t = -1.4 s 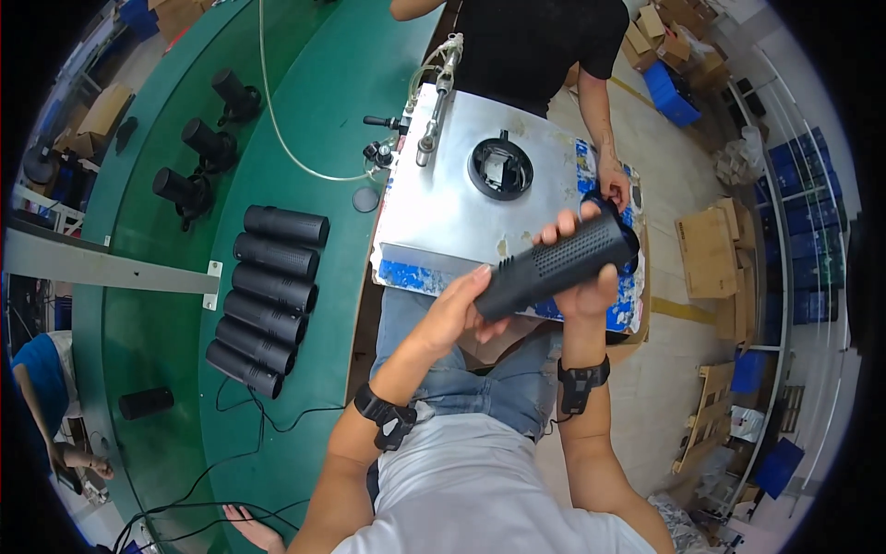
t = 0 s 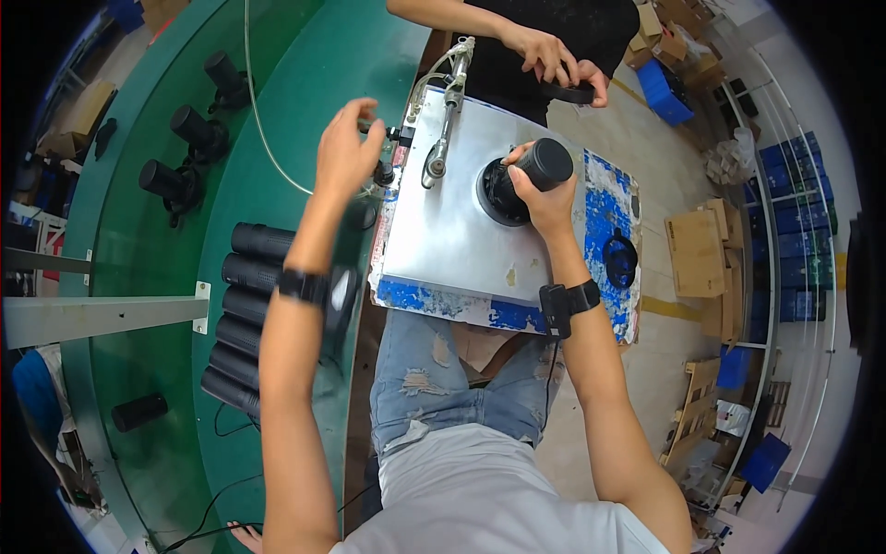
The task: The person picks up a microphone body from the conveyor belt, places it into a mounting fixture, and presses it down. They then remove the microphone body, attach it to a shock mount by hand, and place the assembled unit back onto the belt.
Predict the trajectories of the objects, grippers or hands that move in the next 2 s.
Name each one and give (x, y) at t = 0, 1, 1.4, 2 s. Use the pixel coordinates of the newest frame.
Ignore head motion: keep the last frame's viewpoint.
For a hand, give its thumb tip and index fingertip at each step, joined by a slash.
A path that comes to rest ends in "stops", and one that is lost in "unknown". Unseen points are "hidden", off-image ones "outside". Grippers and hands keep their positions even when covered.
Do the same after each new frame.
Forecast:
black cylindrical microphone body: (534, 173) (576, 166) (471, 367) (144, 332)
black ring shock mount: (501, 194) (535, 173) (445, 395) (165, 338)
left hand: (381, 120)/(374, 107) (332, 141)/(318, 128) (474, 394)/(445, 348) (157, 326)/(141, 346)
right hand: (513, 174)/(521, 155) (582, 145)/(587, 132) (482, 426)/(483, 324) (537, 372)/(536, 367)

